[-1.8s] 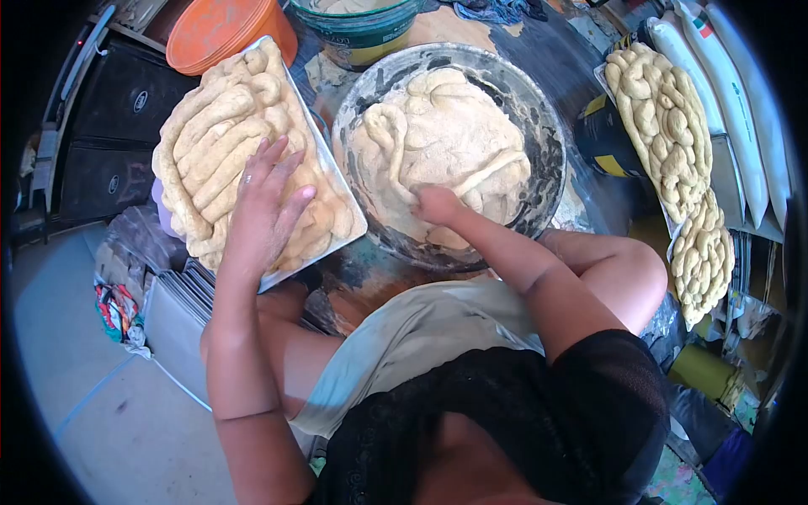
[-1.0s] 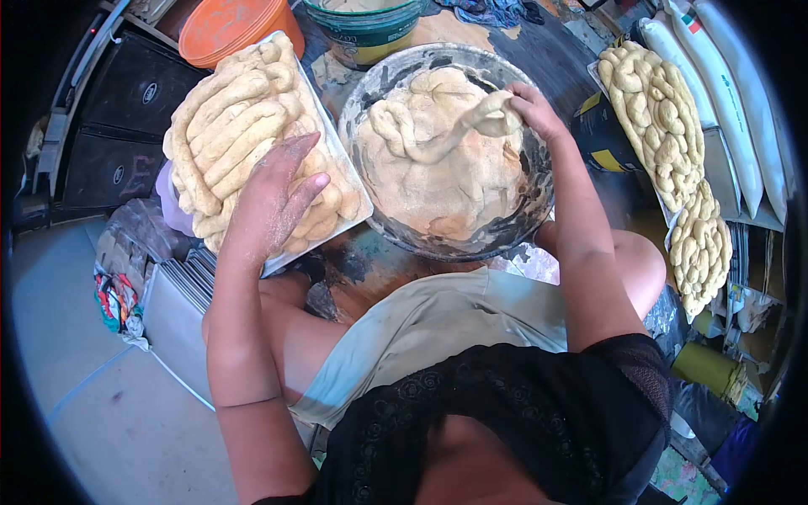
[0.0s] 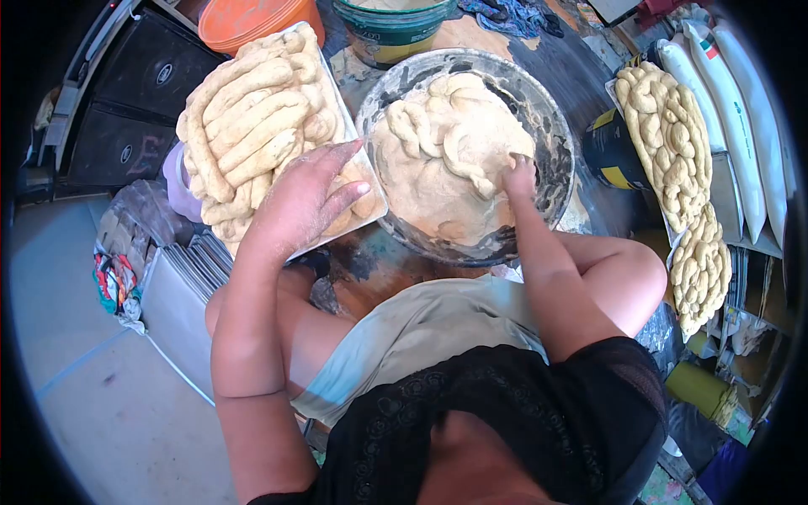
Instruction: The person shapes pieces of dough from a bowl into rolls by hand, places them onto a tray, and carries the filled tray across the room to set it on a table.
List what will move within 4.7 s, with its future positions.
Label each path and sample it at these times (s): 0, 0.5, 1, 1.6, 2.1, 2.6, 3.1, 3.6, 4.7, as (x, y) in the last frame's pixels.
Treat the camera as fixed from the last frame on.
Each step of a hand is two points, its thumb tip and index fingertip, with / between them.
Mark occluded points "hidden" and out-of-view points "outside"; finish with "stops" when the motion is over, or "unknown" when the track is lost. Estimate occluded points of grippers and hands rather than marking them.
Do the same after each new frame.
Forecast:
long dough rope: (470, 170) (482, 157) (586, 83) (507, 85) (348, 57) (398, 160) (193, 215) (221, 169) (204, 154)
left hand: (362, 187)/(357, 144) (386, 195)/(376, 156) (645, 142)/(619, 113) (528, 62)/(504, 92) unknown
right hand: (504, 168)/(515, 155) (502, 163)/(515, 154) (699, 103)/(653, 38) (515, 47)/(494, 51) (445, 202)/(445, 192) (441, 231)/(442, 167) (376, 122)/(370, 95) (200, 98)/(183, 86) (180, 159)/(189, 148)

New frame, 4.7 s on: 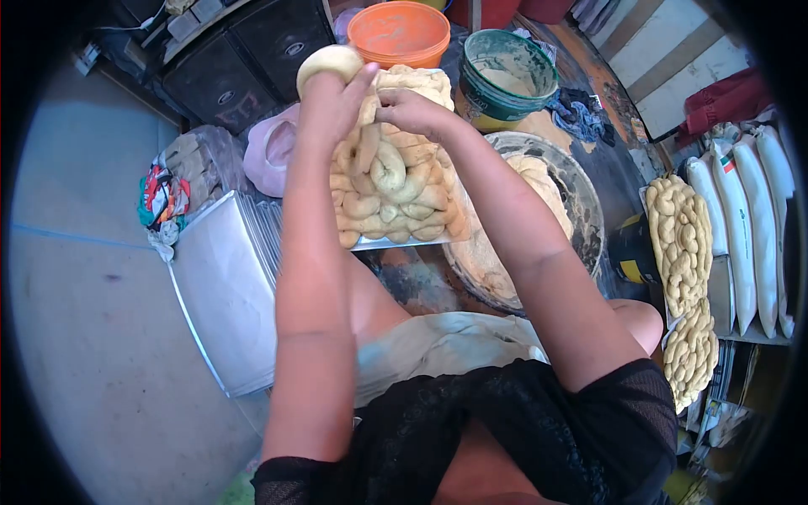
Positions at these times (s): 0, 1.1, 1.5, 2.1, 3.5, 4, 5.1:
long dough rope: (366, 126) (392, 104) (382, 118) (386, 117) (383, 131) stops
left hand: (374, 67)/(357, 56) (442, 139)/(429, 129) (435, 185)/(432, 177) (391, 185)/(383, 167) (488, 283)/(491, 260) (483, 284)/(484, 265) (481, 290)/(484, 271)
right hand: (365, 116)/(364, 113) (426, 72)/(427, 79) (393, 84)/(400, 68) (410, 177)/(421, 143) (513, 201)/(510, 188) (476, 213)/(471, 204) (513, 228)/(514, 219)

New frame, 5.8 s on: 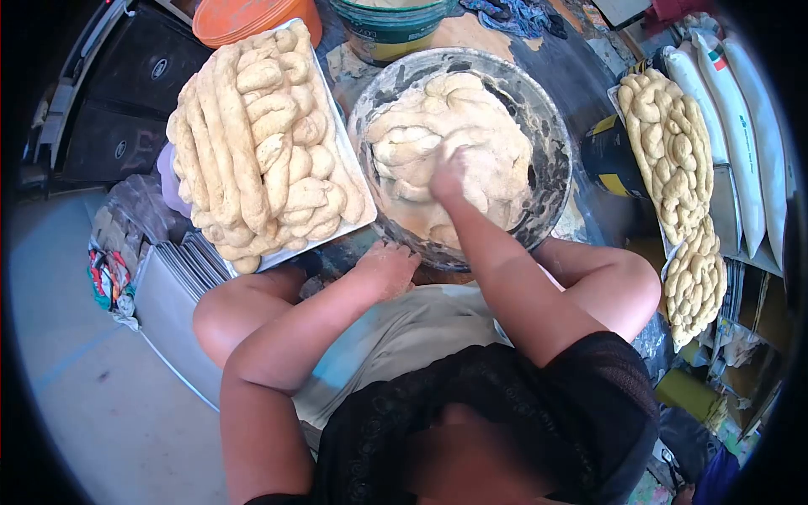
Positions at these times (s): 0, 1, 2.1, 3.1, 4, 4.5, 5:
long dough rope: (454, 158) (451, 183) (469, 165) (488, 167) (471, 206) (528, 159) (496, 203)
left hand: (410, 287)/(414, 258) (409, 285)/(410, 259) (410, 287)/(416, 256) (409, 285)/(410, 260) (471, 159)/(479, 163) (528, 202)/(497, 151) (484, 174)/(506, 156)
right hand: (436, 171)/(447, 150) (471, 166)/(469, 152) (486, 161)/(478, 150) (450, 173)/(457, 150) (489, 251)/(479, 229) (526, 153)/(524, 118) (518, 160)/(501, 134)

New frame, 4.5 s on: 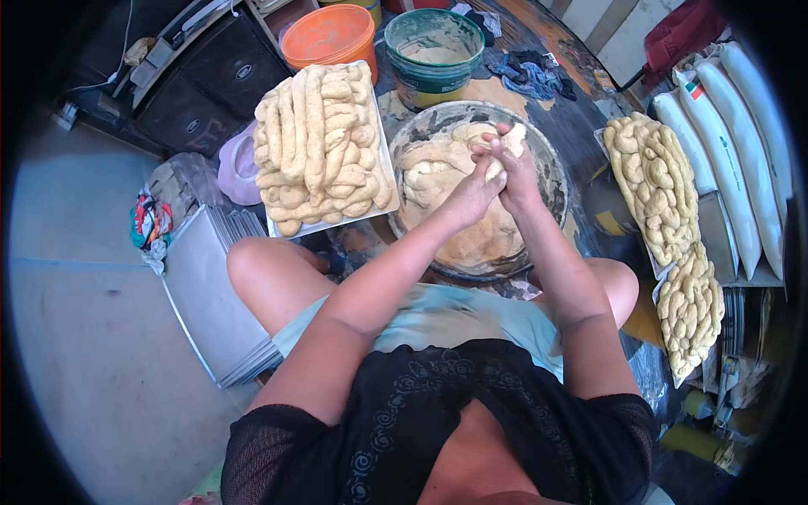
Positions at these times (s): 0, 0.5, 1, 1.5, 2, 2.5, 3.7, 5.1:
long dough rope: (502, 151) (479, 182) (487, 183) (463, 113) (440, 154) (405, 100) (268, 122) (264, 127)
left hand: (503, 181)/(485, 152) (467, 149)/(490, 153) (514, 108)/(518, 124) outside/(513, 11) (427, 144)/(413, 151) outside (226, 113)/(246, 111) (286, 115)/(275, 96)
right hand: (495, 140)/(500, 127) (491, 145)/(486, 139) (562, 96)/(534, 81) (431, 112)/(448, 87) (427, 121)/(427, 117) (440, 221)/(445, 210) (257, 102)/(273, 81) (297, 143)/(300, 95)

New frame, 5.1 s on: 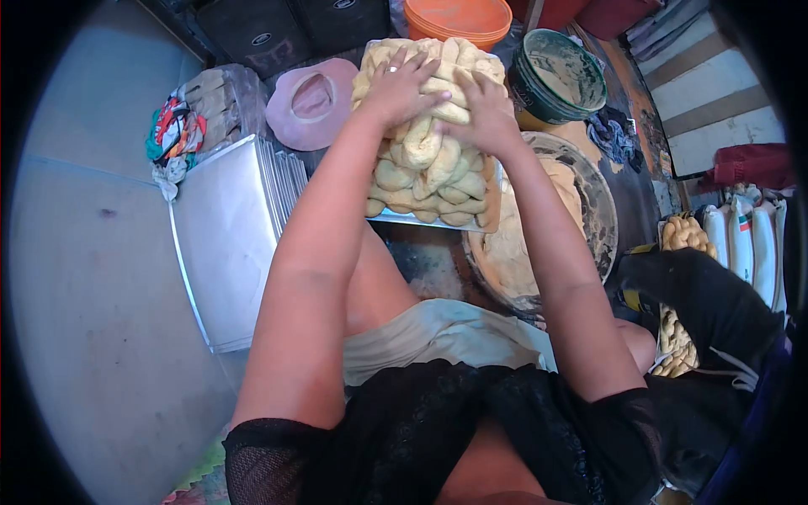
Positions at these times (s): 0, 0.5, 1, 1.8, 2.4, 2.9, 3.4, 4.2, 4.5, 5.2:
left hand: (442, 86)/(432, 55) (435, 63)/(417, 34) (461, 92)/(447, 56) (436, 162)/(414, 132) (450, 130)/(442, 115) (452, 123)/(442, 112) (451, 123)/(443, 111) (431, 104)/(426, 97) (428, 103)/(422, 95) (518, 204)/(517, 190)
right hand: (439, 125)/(464, 72) (478, 69)/(507, 39) (514, 147)/(524, 115) (548, 273)/(544, 245) (527, 270)/(522, 244) (524, 271)/(516, 245) (519, 271)/(513, 246) (517, 272)/(513, 248) (518, 271)/(513, 247) (541, 229)/(542, 217)

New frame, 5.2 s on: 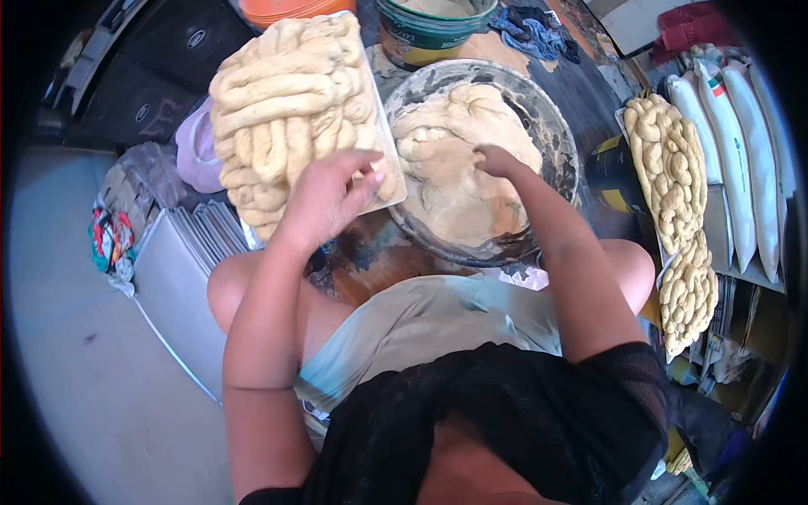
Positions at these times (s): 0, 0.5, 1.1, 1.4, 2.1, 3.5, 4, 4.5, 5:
short dough rope: hidden (430, 144) (460, 151) (444, 150) (468, 182) (479, 176) (479, 176) (489, 191) (486, 148)
left hand: (377, 176)/(376, 158) (404, 173)/(403, 156) (423, 160)/(421, 141) (436, 170)/(433, 155) (440, 193)/(438, 179) (432, 209)/(431, 193) (435, 217)/(434, 202) (493, 219)/(489, 200) (493, 117)/(488, 115)
right hand: (476, 165)/(474, 151) (444, 131)/(443, 117) (500, 174)/(493, 170) (449, 153)/(450, 131) (487, 166)/(479, 149) (490, 198)/(500, 176) (520, 170)/(527, 166) (499, 180)/(495, 177) (476, 182)/(485, 162)

